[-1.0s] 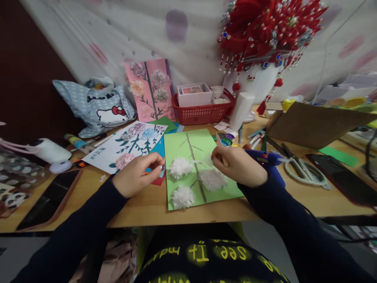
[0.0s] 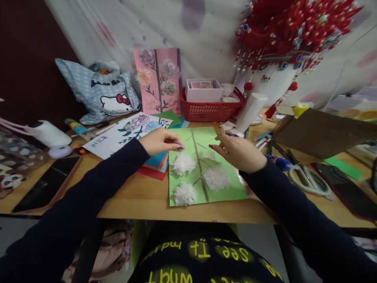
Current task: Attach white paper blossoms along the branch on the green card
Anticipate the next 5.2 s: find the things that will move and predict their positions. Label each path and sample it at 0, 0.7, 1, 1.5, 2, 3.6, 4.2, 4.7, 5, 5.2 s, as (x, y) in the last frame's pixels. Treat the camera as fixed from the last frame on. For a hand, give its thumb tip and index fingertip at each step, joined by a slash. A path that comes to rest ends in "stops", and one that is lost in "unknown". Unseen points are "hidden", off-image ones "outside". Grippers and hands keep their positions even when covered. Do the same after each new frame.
thin wooden stick: (226, 135) (204, 168) (205, 167) (218, 167) (206, 172) hidden (223, 159) (216, 165) (208, 169) (206, 170)
small white tissue piece: (209, 155) (209, 155) (209, 155) (209, 155) (209, 155) (209, 155) (204, 159) (194, 168) (187, 170) hidden
torn white tissue scrap: (181, 148) (175, 172) (183, 172) (187, 171) (180, 169) hidden hidden hidden hidden hidden
left hand: (182, 150)/(182, 150) (175, 172)/(172, 171) (183, 177)/(177, 175) (185, 172)/(182, 173) (175, 171)/(176, 163) (177, 179)/(175, 151) (176, 167)/(172, 157) (178, 180)/(176, 157) stops
right hand: (215, 146)/(217, 144) (207, 152)/(201, 169) (204, 155)/(200, 169) (226, 148)/(213, 168) (211, 161)/(203, 173) unknown

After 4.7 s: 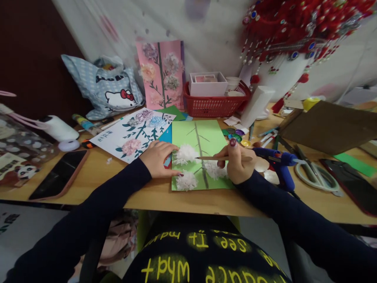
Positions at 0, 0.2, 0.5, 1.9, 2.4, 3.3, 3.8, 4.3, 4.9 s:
thin wooden stick: (219, 158) (211, 162) (209, 163) (209, 160) (202, 162) (210, 159) (207, 163) (205, 165) (202, 167)
left hand: (181, 174)/(179, 152) (181, 174)/(179, 152) (180, 174)/(178, 149) (178, 174)/(178, 150) (176, 161)/(175, 158) (180, 161)/(179, 164) (176, 163)/(174, 166) (175, 163)/(173, 166) (169, 165)/(167, 166)
right hand: (232, 140)/(215, 159) (216, 148)/(206, 163) (208, 152)/(202, 165) (214, 148)/(206, 162) (207, 153)/(200, 164) (213, 150)/(207, 164) (208, 155)/(203, 166) unknown

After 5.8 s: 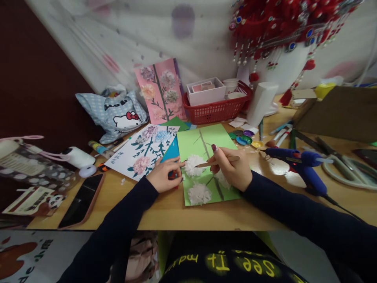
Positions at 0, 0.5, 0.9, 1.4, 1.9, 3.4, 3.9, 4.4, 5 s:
green card with branch and white blossoms: (209, 161) (209, 161) (209, 161) (220, 176) (214, 169) (161, 138) (195, 171) (231, 205) (219, 189)
thin wooden stick: (216, 162) (231, 149) (234, 167) (261, 166) (329, 179) (304, 194) (312, 195) (285, 182) (258, 169)
left hand: (179, 179)/(178, 180) (162, 149)/(160, 143) (191, 138)/(184, 132) (202, 137)/(194, 133) (194, 125)/(190, 123) (134, 148)/(132, 141) unknown
right hand: (213, 148)/(210, 166) (230, 143)/(222, 145) (239, 185)/(233, 187) (272, 190)/(257, 190) (330, 209)/(311, 206) (305, 210)/(284, 205) (309, 209)/(285, 202) (286, 197)/(270, 193) (256, 175)/(243, 177)

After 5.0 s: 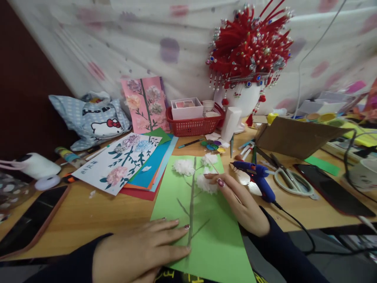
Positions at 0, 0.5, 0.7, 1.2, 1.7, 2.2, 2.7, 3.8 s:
green card with branch and white blossoms: (194, 208) (194, 208) (194, 208) (194, 208) (194, 208) (206, 180) (196, 178) (196, 178)
thin wooden stick: (223, 179) (208, 175) (225, 173) (222, 178) (223, 178) (221, 174) (227, 169) (219, 171)
left hand: (152, 266)/(192, 252) (182, 265)/(201, 252) (178, 167)/(186, 169) (207, 145)/(204, 143) (185, 153)/(180, 152) (183, 141)/(182, 142) (180, 145)/(177, 146) (177, 135)/(180, 138)
right hand: (220, 184)/(211, 187) (209, 184)/(201, 187) (224, 184)/(214, 184) (221, 185)/(213, 187) (225, 186)/(216, 188) (222, 188)/(215, 189) (224, 184)/(217, 182) (220, 188)/(213, 188)

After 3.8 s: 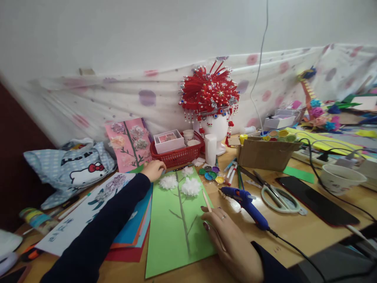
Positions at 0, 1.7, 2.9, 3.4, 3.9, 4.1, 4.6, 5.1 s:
thin wooden stick: (207, 203) (136, 195) (134, 201) stops
blue hot glue gun: (243, 200) (240, 196) (178, 188) (177, 193) (176, 192) stops
left hand: (162, 169)/(166, 171) (141, 192)/(146, 192) (155, 242)/(164, 233) unknown
right hand: (209, 226)/(202, 227) (233, 207)/(240, 205) (166, 195)/(184, 204) (165, 202)/(183, 208) (165, 201)/(185, 207) (166, 200)/(184, 203) stops

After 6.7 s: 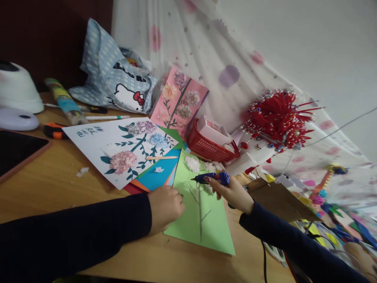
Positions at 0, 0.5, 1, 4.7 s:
right hand: (207, 179)/(213, 191) (203, 179)/(210, 193) (202, 180)/(208, 194) (206, 183)/(212, 198)

